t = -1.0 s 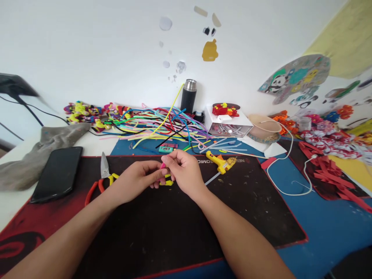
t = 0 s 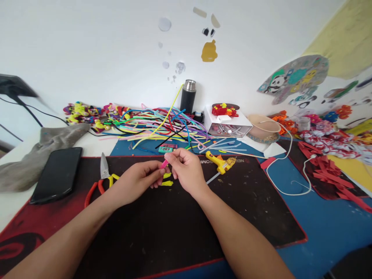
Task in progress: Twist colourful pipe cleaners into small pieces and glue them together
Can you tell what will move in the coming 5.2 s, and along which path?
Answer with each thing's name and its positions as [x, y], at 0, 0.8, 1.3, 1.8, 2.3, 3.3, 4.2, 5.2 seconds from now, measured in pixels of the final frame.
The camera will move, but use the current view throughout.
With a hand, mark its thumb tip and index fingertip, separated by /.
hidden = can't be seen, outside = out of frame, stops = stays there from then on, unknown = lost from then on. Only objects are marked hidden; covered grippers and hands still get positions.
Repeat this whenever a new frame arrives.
pink pipe cleaner piece: [164, 165] [163, 167] [165, 163] [163, 162] [168, 166] [161, 164] [159, 165] [157, 172]
left hand: [167, 170]/[164, 181] [168, 175]/[167, 182] [165, 168]/[163, 180] [161, 169]/[160, 176] [172, 174]/[168, 186] [167, 167]/[163, 179] [162, 162]/[160, 175] [163, 163]/[163, 177]
right hand: [164, 153]/[168, 162] [164, 154]/[168, 162] [168, 149]/[172, 159] [162, 153]/[163, 160] [166, 150]/[173, 162] [160, 156]/[163, 163] [161, 154]/[158, 160] [160, 156]/[163, 164]

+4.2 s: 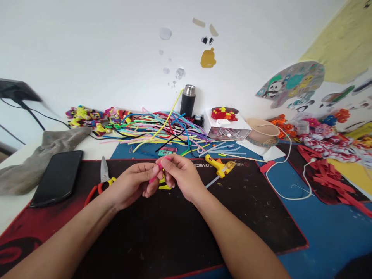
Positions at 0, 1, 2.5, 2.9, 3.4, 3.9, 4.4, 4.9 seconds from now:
pink pipe cleaner piece: [159, 168] [156, 175] [168, 170] [166, 167] [168, 169] [168, 168] [161, 168] [166, 163]
left hand: [161, 165]/[160, 179] [162, 166]/[162, 180] [169, 178]/[168, 183] [163, 173]/[157, 184] [169, 176]/[164, 183] [171, 174]/[166, 187] [163, 167]/[162, 181] [166, 166]/[165, 166]
right hand: [161, 158]/[158, 164] [160, 160]/[162, 168] [166, 154]/[174, 167] [166, 155]/[172, 167] [169, 152]/[176, 166] [167, 154]/[175, 167] [161, 158]/[166, 166] [167, 153]/[172, 164]

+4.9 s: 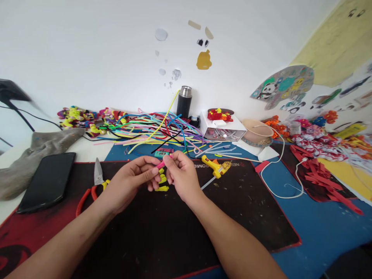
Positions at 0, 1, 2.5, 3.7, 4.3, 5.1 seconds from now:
pink pipe cleaner piece: [162, 164] [159, 159] [160, 158] [153, 166] [150, 173] [146, 187]
left hand: [161, 168]/[161, 168] [150, 164]/[149, 159] [150, 164]/[150, 160] [150, 163]/[146, 161] [153, 174]/[154, 166] [153, 183]/[153, 184]
right hand: [163, 155]/[168, 165] [156, 161]/[154, 163] [158, 159]/[155, 160] [153, 164]/[154, 169] [148, 174]/[154, 180] [143, 187]/[149, 194]

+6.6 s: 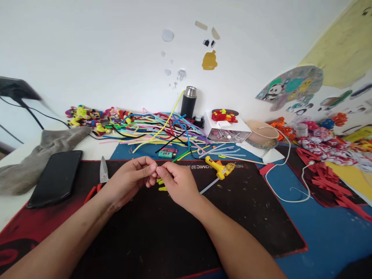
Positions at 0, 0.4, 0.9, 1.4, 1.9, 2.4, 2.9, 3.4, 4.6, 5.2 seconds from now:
left hand: [161, 167]/[156, 170] [162, 167]/[154, 176] [161, 165]/[152, 177] [162, 163]/[153, 179] [161, 161]/[152, 180] [160, 161]/[148, 181] [163, 161]/[154, 178] [160, 164]/[156, 178] [160, 160]/[153, 178] [160, 162]/[153, 175]
right hand: [158, 167]/[156, 177] [158, 168]/[158, 179] [159, 167]/[161, 182] [161, 165]/[161, 182] [160, 166]/[162, 182] [160, 165]/[163, 184] [164, 161]/[165, 179] [159, 164]/[159, 180] [162, 162]/[164, 180] [158, 166]/[161, 181]

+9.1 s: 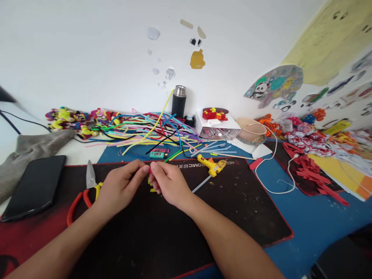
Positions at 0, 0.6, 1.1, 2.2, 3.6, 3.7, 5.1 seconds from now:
left hand: [150, 168]/[146, 178] [150, 168]/[142, 184] [153, 165]/[144, 183] [151, 167]/[142, 183] [151, 171]/[147, 180] [152, 170]/[150, 178] [152, 172]/[149, 170]
right hand: [152, 162]/[151, 181] [151, 163]/[154, 182] [152, 161]/[154, 182] [153, 160]/[156, 182] [150, 163]/[154, 181] [152, 161]/[155, 180] [164, 149]/[165, 167]

